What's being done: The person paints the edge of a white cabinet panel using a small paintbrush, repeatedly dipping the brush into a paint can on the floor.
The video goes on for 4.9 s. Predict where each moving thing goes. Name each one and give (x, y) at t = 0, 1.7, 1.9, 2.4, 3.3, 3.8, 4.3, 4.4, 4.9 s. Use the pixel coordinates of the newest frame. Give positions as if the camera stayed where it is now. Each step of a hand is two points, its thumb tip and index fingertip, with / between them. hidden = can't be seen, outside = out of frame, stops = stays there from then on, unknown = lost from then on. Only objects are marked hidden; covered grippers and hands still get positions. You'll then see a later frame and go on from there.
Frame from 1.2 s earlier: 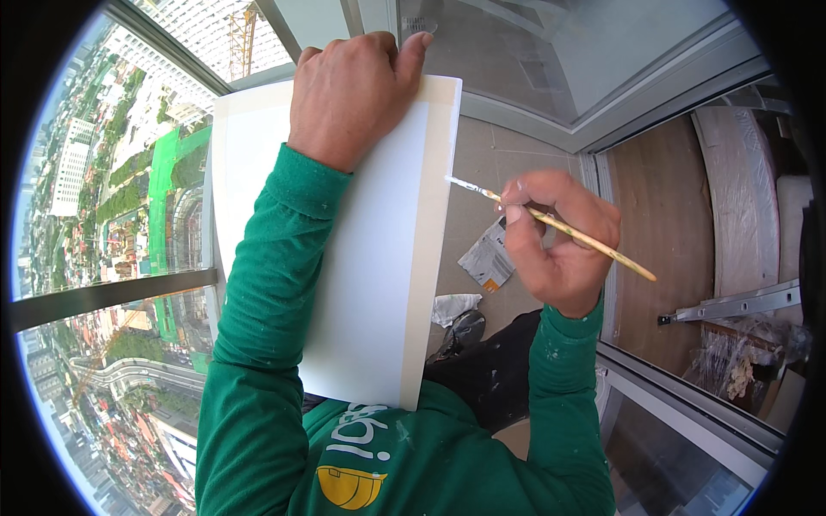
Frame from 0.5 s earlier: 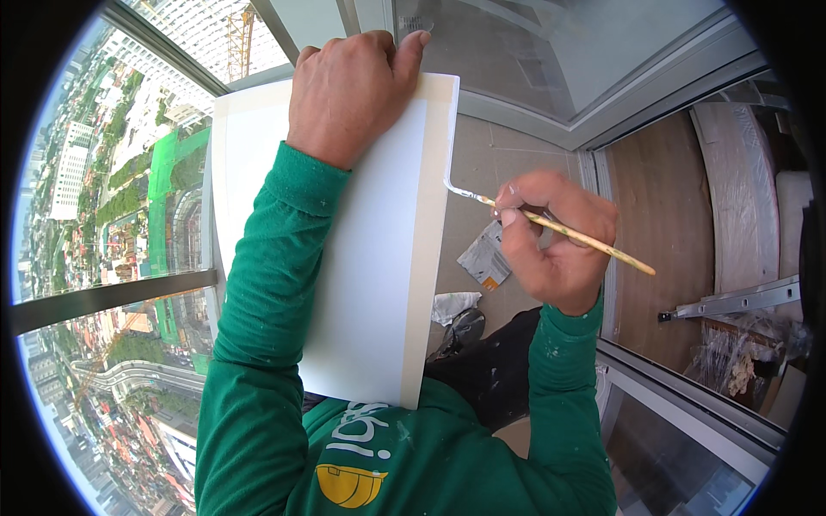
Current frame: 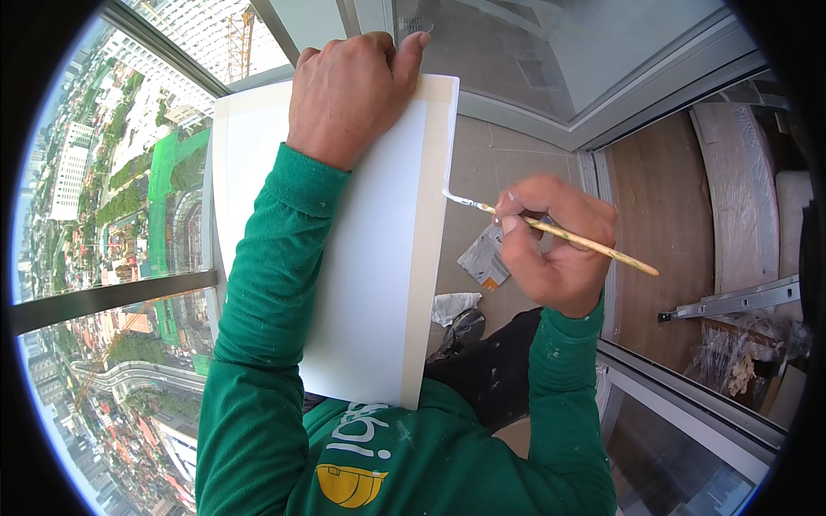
small wooden-handled paintbrush: (552, 230) (553, 239) (556, 221) (547, 242) (548, 250) (559, 233) (565, 228) (567, 220) (572, 205)
right hand: (515, 216)/(515, 205) (512, 227)/(512, 214) (514, 208)/(514, 197) (510, 222)/(514, 210) (508, 236)/(509, 224) (518, 217)/(519, 206) (523, 215)/(524, 203) (526, 203)/(528, 191) (529, 188)/(533, 177)

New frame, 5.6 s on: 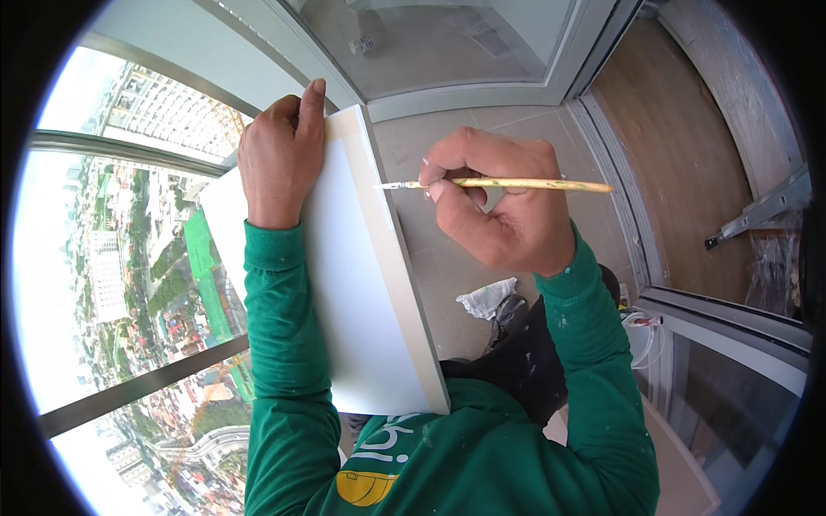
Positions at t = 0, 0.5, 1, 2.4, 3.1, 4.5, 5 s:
white cabinet panel with taped edges: (319, 267) (319, 263) (316, 264) (320, 269) (361, 251) (284, 286) (283, 287)
small wooden-handled paintbrush: (496, 183) (426, 182) (415, 209) (572, 249) (628, 323) hidden hidden
left hand: (322, 79)/(306, 127) (307, 79)/(295, 126) (306, 79)/(296, 124) (304, 83)/(296, 119) (337, 66)/(323, 93) (272, 101)/(263, 110) (268, 101)/(260, 111)
right hand: (445, 183)/(440, 173) (407, 179)/(393, 130) (403, 213)/(381, 167) (542, 243)/(572, 204) (621, 311)/(632, 305) (620, 319)/(614, 323) (616, 320)/(611, 323)

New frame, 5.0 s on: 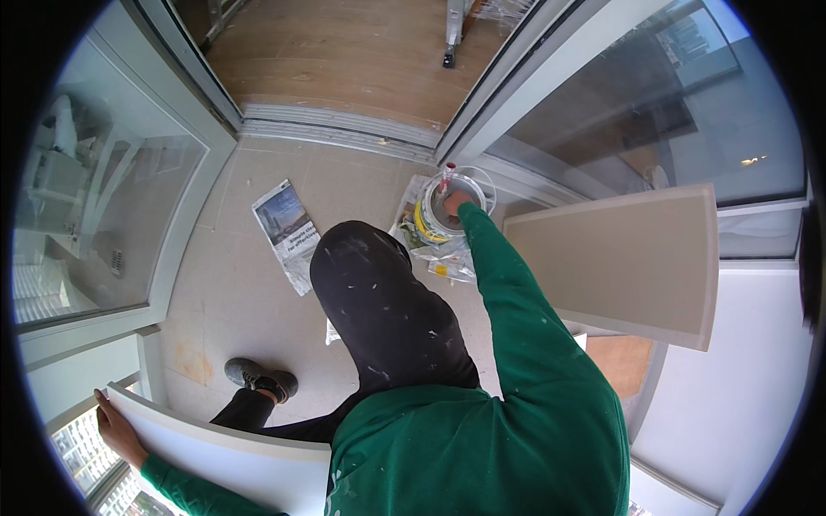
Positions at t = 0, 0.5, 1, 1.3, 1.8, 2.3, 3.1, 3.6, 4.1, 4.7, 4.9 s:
white cabinet panel with taped edges: (225, 470) (224, 468) (223, 469) (224, 468) (208, 455) (189, 440) (193, 436) (189, 439) stops
small wooden-handled paintbrush: hidden hidden hidden (457, 213) (484, 217) (496, 221) (120, 331) (143, 352) (151, 360) stops
left hand: (96, 390)/(104, 396) (96, 391)/(103, 397) (94, 394)/(102, 398) (94, 395)/(100, 399) (78, 375)/(88, 381) (75, 353)/(91, 365) (78, 345)/(92, 356) (80, 346)/(94, 360) (79, 348)/(97, 366) stops
right hand: (444, 201)/(446, 206) (443, 202)/(446, 207) (443, 200)/(445, 204) (448, 202)/(450, 205) (474, 217)/(474, 213) (494, 209)/(494, 209) (121, 329)/(111, 324) (151, 355)/(137, 356) (156, 365)/(144, 366) stops

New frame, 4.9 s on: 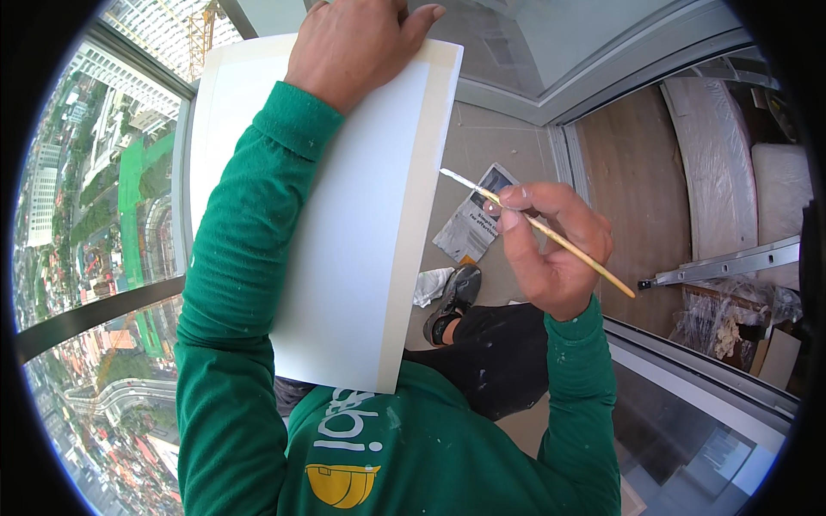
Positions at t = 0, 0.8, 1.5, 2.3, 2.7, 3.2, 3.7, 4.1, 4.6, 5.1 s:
white cabinet panel with taped edges: (318, 205) (320, 205) (321, 205) (310, 189) (306, 193) (309, 193) (310, 190) (312, 192) stops
small wooden-handled paintbrush: (539, 226) (541, 220) (538, 245) (546, 186) (539, 189) (540, 189) (541, 188) (539, 229) (535, 232) (538, 247)
left hand: (430, 10)/(383, 34) (432, 7)/(386, 34) (432, 7)/(388, 33) outside/(365, 17) outside/(362, 16) outside/(357, 23) outside/(358, 22) outside/(363, 11) outside/(353, 20) outside/(354, 20)
right hand: (511, 212)/(515, 199) (510, 208)/(511, 194) (505, 231)/(506, 225) (519, 177)/(510, 169) (503, 187)/(494, 179) (508, 183)/(497, 180) (511, 182)/(499, 172) (503, 213)/(501, 206) (499, 218)/(500, 209) (500, 230)/(499, 223)

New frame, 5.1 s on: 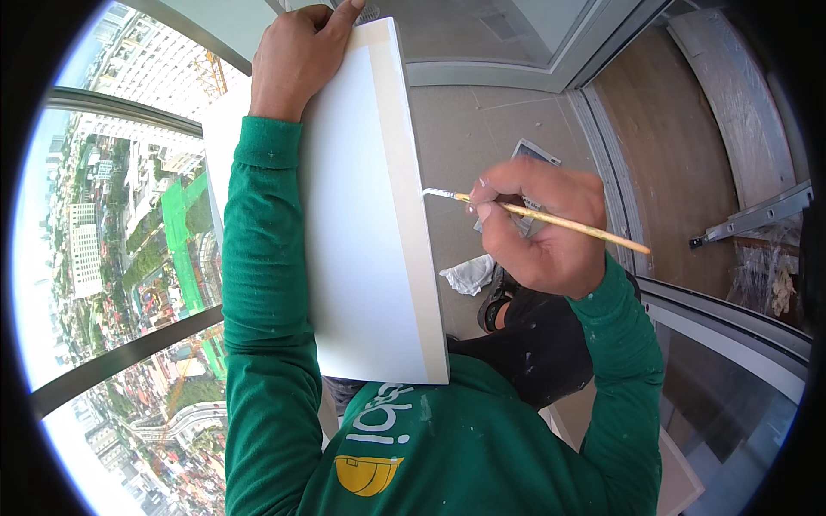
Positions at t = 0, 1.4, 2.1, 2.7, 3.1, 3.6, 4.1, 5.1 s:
white cabinet panel with taped edges: (329, 206) (336, 203) (339, 202) (339, 204) (338, 204) (340, 202) stops
small wooden-handled paintbrush: (538, 215) (551, 228) (542, 243) (546, 229) (541, 251) (548, 217) (542, 186) (552, 182)
left hand: outside/(323, 40) outside/(333, 38) outside/(336, 35) outside/(339, 36) outside/(337, 36) outside/(339, 31) outside/(341, 34) outside/(348, 32)
right hand: (495, 204)/(491, 197) (502, 225)/(502, 222) (500, 217)/(499, 209) (499, 210)/(496, 201) (499, 231)/(494, 225) (501, 201)/(499, 191) (498, 162)/(499, 146) (509, 166)/(507, 156)

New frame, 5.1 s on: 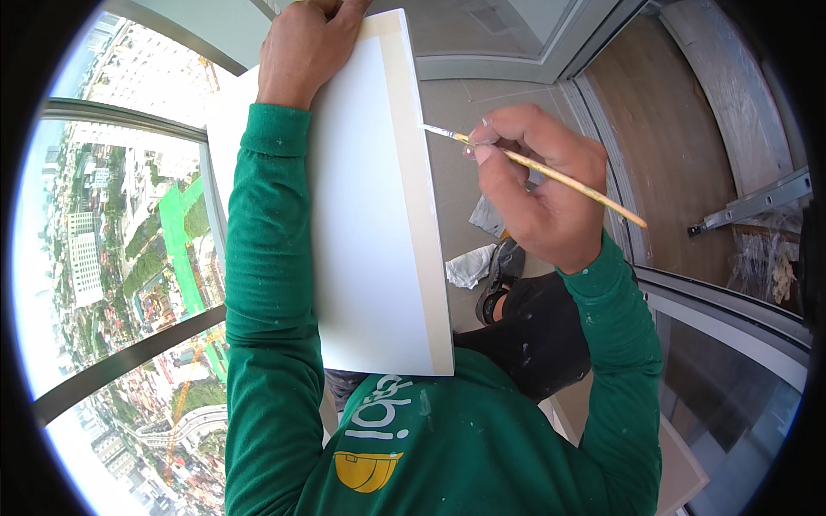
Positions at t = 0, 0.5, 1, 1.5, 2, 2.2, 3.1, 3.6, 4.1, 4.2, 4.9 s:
white cabinet panel with taped edges: (336, 199) (335, 199) (335, 197) (314, 214) (322, 206) (321, 203) (325, 203) (324, 197) (342, 191) (343, 195) (350, 200)
small wooden-handled paintbrush: (537, 166) (543, 207) (552, 215) (500, 128) (471, 145) (472, 151) (480, 208) (528, 190) (547, 166) (553, 151) (536, 129)
left hand: outside/(332, 30) outside/(332, 31) outside/(338, 25) outside/(305, 31) outside/(311, 31) outside/(311, 30) outside/(306, 23) outside/(306, 22) outside/(337, 17) outside/(347, 19) outside/(351, 18)
right hand: (492, 153)/(490, 143) (496, 198)/(493, 188) (500, 221)/(500, 211) (494, 105)/(456, 73) (457, 124)/(426, 100) (460, 130)/(428, 106) (481, 197)/(440, 167) (518, 180)/(497, 150) (524, 153)/(504, 136) (525, 138)/(502, 123) (494, 116)/(472, 111)

